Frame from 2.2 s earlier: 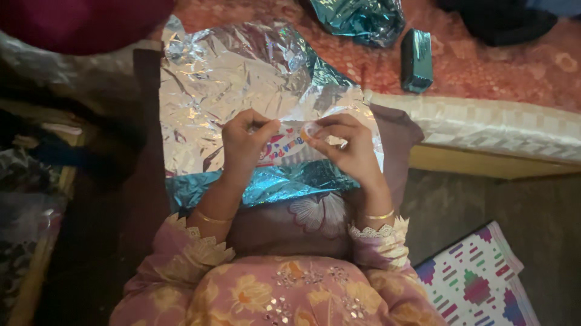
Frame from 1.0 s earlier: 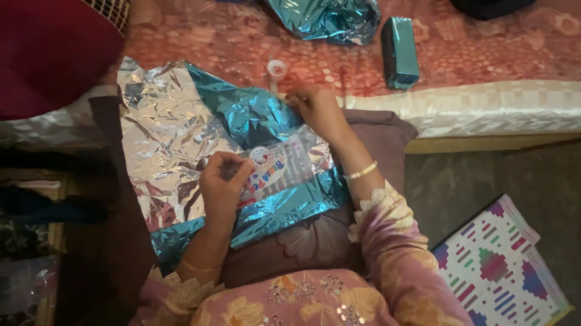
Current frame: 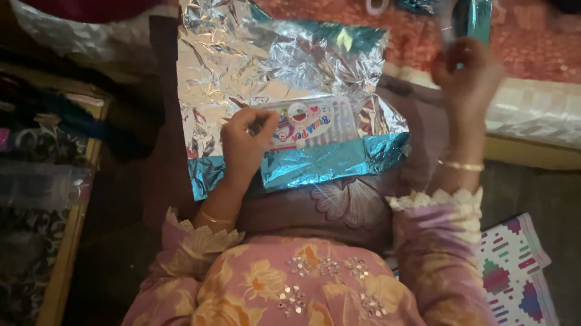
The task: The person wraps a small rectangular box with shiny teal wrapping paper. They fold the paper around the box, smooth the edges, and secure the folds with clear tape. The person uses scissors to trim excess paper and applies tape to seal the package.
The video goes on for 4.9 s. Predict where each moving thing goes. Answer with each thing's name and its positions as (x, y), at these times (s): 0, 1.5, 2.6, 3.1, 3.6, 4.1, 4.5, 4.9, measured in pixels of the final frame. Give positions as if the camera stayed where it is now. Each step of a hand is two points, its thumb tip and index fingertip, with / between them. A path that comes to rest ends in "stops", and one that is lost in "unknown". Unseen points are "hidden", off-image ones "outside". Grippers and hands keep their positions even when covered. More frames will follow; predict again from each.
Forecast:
red-handled scissors: (449, 41) (282, 150) (277, 152) (332, 122) (401, 81) (412, 78) stops
strip of clear tape: (277, 115) (260, 110) (261, 133) (262, 123) (285, 113) (295, 112) (296, 117) (303, 143)
left hand: (276, 117)/(271, 117) (255, 108)/(255, 110) (237, 108)/(241, 104) (245, 106)/(249, 106) (279, 115)/(279, 112) (285, 116)/(284, 110) (275, 122)/(284, 112) (260, 135)/(262, 120)
right hand: (441, 54)/(448, 44) (286, 148)/(279, 169) (284, 177)/(273, 171) (311, 134)/(321, 135) (404, 65)/(411, 56) (303, 114)/(301, 113) (316, 118)/(317, 115) (304, 144)/(303, 139)

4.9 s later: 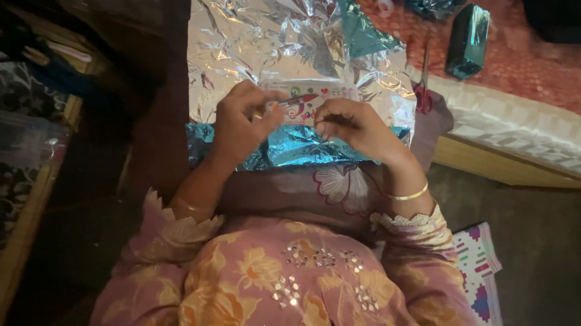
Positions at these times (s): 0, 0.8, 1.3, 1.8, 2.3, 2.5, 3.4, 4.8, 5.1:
teal and silver foil wrapping sheet: (295, 71) (300, 75) (304, 72) (303, 68) (308, 71) (312, 72) (308, 83) stops
red-handled scissors: (424, 83) (424, 83) (424, 83) (424, 83) (424, 83) (424, 83) (424, 83) (420, 144) (363, 154)
strip of clear tape: (320, 129) hidden hidden (315, 102) (314, 118) (323, 116) (386, 101) (379, 75) (382, 65)
left hand: (280, 114)/(284, 99) (283, 137)/(274, 114) (283, 139)/(273, 115) (304, 156)/(313, 101) (320, 157)/(335, 99) (330, 156)/(350, 90) (377, 105)/(375, 101) (373, 71)/(364, 69) (378, 56)/(368, 57)
right hand: (321, 130)/(320, 125) (297, 131)/(299, 124) (296, 122)/(311, 92) (319, 107)/(325, 97) (310, 120)/(317, 116) (322, 120)/(324, 117) (388, 104)/(394, 101) (422, 148)/(407, 142) (358, 180)/(336, 158)

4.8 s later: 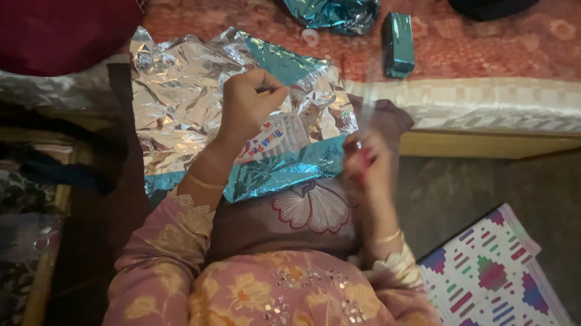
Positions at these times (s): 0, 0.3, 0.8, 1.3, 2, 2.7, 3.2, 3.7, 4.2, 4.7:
red-handled scissors: (362, 138) (302, 160) (303, 147) (305, 150) (307, 151) (324, 151) (329, 150) (329, 144) (376, 86) (362, 75)
strip of clear tape: (292, 91) (292, 82) (297, 90) (299, 98) (301, 104) (294, 81) (297, 98) (293, 108) (281, 105) (294, 116)
left hand: (284, 89)/(279, 90) (284, 76)/(279, 79) (291, 89)/(288, 92) (291, 98)/(292, 99) (295, 110)/(295, 100) (278, 125)/(296, 77) (285, 112)/(299, 95) (288, 112)/(288, 106) (276, 105)/(273, 103) (285, 118)/(283, 113)
right hand: (367, 140)/(354, 139) (302, 186)/(287, 172) (295, 165)/(288, 157) (297, 177)/(292, 163) (300, 180)/(294, 163) (319, 182)/(309, 166) (348, 177)/(320, 175) (362, 171)/(331, 158) (367, 105)/(392, 100) (302, 124)/(302, 108)

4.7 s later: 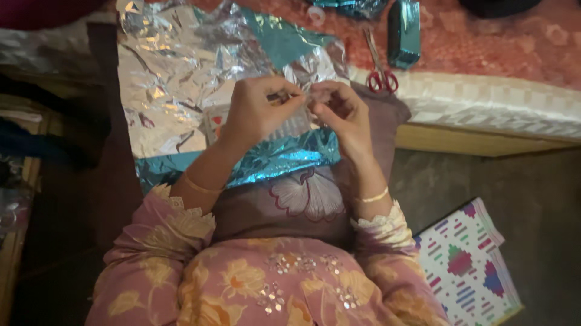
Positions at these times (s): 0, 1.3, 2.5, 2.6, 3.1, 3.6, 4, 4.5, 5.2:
teal and silver foil wrapping sheet: (227, 95) (228, 96) (229, 95) (230, 95) (233, 97) (238, 92) (245, 89) stops
strip of clear tape: (309, 98) (294, 130) (291, 136) (290, 138) hidden hidden hidden hidden hidden
left hand: (300, 99)/(298, 93) (284, 124)/(281, 111) (284, 126)/(280, 112) (283, 126)/(279, 112) (283, 127)/(279, 114) (250, 105)/(246, 89) (221, 111)/(220, 107) (205, 151)/(205, 143) (207, 106)/(219, 110)
right hand: (315, 108)/(317, 91) (304, 128)/(303, 123) (303, 144)/(294, 137) (297, 150)/(293, 139) (285, 165)/(287, 134) (285, 166)/(296, 127) (301, 151)/(315, 115) (335, 135)/(337, 113) (301, 125)/(301, 99)

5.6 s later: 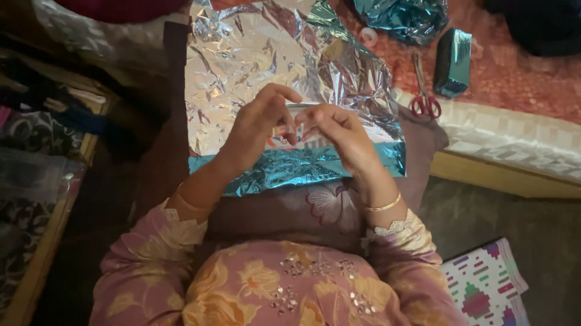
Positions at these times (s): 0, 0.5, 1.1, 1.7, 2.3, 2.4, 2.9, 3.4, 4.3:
teal and silver foil wrapping sheet: (290, 91) (290, 91) (290, 91) (290, 91) (290, 91) (290, 91) (290, 91) (311, 97) (322, 118)
small clear tape roll: (368, 37) (368, 37) (368, 37) (368, 37) (368, 37) (368, 37) (383, 63) (384, 46) (384, 46)
left hand: (277, 98)/(297, 102) (299, 126)/(280, 95) (399, 88)/(420, 53) (396, 77)/(391, 72) (390, 80)/(399, 68) (389, 81)/(397, 64) (403, 65)/(390, 21) (270, 22)/outside (243, 121)/(255, 119)
right hand: (315, 116)/(302, 119) (314, 137)/(314, 136) (450, 97)/(442, 100) (418, 80)/(422, 92) (418, 90)/(422, 97) (414, 89)/(420, 96) (409, 93)/(434, 93) (420, 79)/(433, 73) (427, 93)/(431, 85)

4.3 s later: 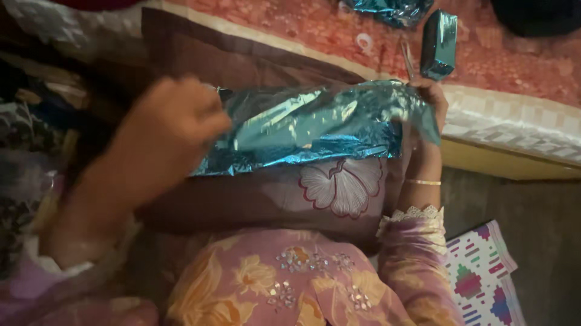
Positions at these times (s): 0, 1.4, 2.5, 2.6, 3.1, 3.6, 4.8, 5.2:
teal and silver foil wrapping sheet: (300, 122) (284, 122) (281, 131) (280, 129) (278, 131) (275, 134) (254, 134) (257, 133)
left hand: (207, 133)/(220, 130) (202, 174)/(194, 170) (179, 71)/(179, 84) (178, 76)/(182, 84) (149, 75)/(160, 83) (170, 90)/(172, 82) (296, 157)/(286, 116) (296, 159)/(286, 117)
right hand: (409, 94)/(413, 84) (303, 167)/(297, 161) (301, 203)/(296, 148) (299, 203)/(293, 147) (310, 152)/(310, 126) (310, 147)/(310, 112) (351, 62)/(372, 59) (356, 72)/(361, 84)

